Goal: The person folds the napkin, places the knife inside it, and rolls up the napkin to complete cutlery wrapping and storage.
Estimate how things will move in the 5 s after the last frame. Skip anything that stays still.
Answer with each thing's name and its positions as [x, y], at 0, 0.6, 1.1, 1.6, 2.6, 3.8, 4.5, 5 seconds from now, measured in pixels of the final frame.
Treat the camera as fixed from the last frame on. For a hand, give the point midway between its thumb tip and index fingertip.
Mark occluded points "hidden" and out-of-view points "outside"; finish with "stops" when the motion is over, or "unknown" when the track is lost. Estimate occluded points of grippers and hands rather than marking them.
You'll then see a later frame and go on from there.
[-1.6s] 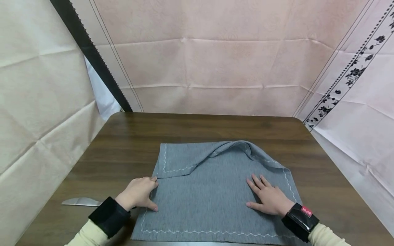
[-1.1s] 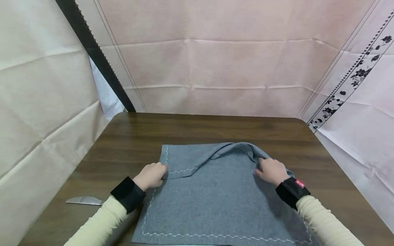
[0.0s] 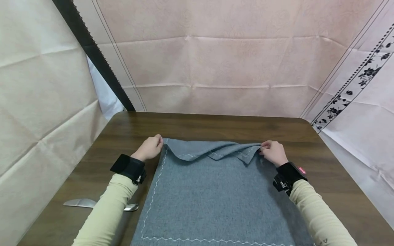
gray-blue cloth napkin with white stitching: [218, 189] [218, 185] [216, 183] [217, 181] [212, 176] [216, 176] [218, 172] [219, 174]
left hand: [161, 143] [172, 132] [172, 148] [182, 141] [179, 153] [179, 152] [182, 151] unknown
right hand: [261, 147] [267, 137] [261, 125] [252, 154] [235, 142] [254, 146] [254, 148] [253, 157]

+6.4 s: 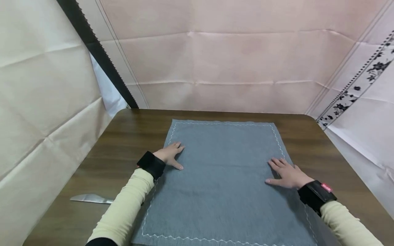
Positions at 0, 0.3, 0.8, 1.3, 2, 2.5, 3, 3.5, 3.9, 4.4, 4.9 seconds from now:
gray-blue cloth napkin with white stitching: [223, 173] [224, 175] [225, 173] [225, 168] [225, 165] [225, 165] [225, 165] [224, 166] [228, 164] stops
left hand: [182, 157] [174, 175] [169, 180] [171, 174] [172, 173] [156, 210] [148, 213] [167, 189] [181, 182] [182, 181] [182, 178]
right hand: [266, 171] [277, 190] [278, 189] [276, 183] [275, 180] [273, 184] [273, 185] [259, 182] [209, 184] [183, 179] [191, 173]

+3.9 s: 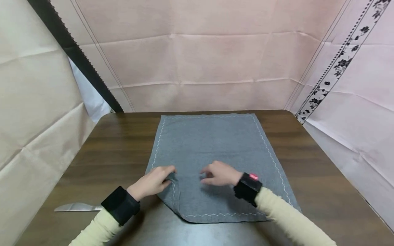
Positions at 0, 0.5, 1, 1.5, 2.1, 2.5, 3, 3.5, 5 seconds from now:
gray-blue cloth napkin with white stitching: [217, 160] [216, 160] [217, 159] [220, 160] [223, 159] [225, 158] [226, 157] [228, 155] [233, 150]
left hand: [172, 178] [173, 178] [173, 174] [175, 181] [180, 183] [183, 183] [190, 180] [195, 180] [208, 172]
right hand: [199, 179] [174, 175] [181, 169] [197, 159] [209, 150] [213, 147] [217, 141] [223, 136] [238, 121]

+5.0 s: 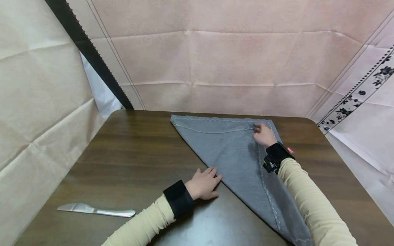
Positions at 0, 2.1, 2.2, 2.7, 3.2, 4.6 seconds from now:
gray-blue cloth napkin with white stitching: [246, 159] [252, 154] [252, 153] [250, 152] [245, 152] [229, 163]
left hand: [219, 186] [230, 177] [230, 177] [226, 166] [221, 172] [155, 156]
right hand: [255, 129] [268, 126] [265, 136] [263, 166] [262, 167] [280, 163]

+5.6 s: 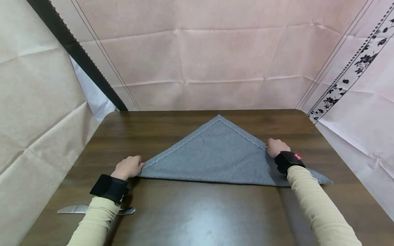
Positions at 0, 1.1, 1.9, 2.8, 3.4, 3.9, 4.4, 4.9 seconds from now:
gray-blue cloth napkin with white stitching: [219, 155] [221, 157] [219, 164] stops
left hand: [140, 167] [159, 178] [147, 183] [101, 197] [102, 200] [103, 202] [98, 209] [98, 207]
right hand: [267, 147] [285, 184] [287, 191] [286, 192] [286, 192] [271, 185] [211, 180] [210, 182]

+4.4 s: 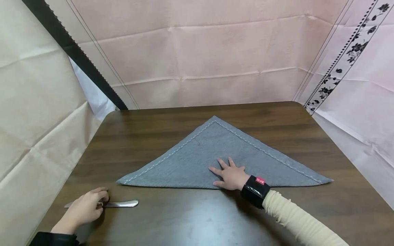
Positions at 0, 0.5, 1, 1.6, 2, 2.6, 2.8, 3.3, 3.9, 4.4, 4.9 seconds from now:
silver table knife: [102, 204] [102, 202] [102, 201] [103, 202] [102, 201] [97, 195] [97, 195] [103, 192] [116, 182] [126, 176] [137, 172]
left hand: [104, 206] [104, 205] [102, 204] [103, 201] [103, 201] [107, 198] [107, 198] [114, 192] [127, 183] [136, 178] [147, 175]
right hand: [211, 174] [210, 177] [213, 176] [273, 174] [281, 184] stops

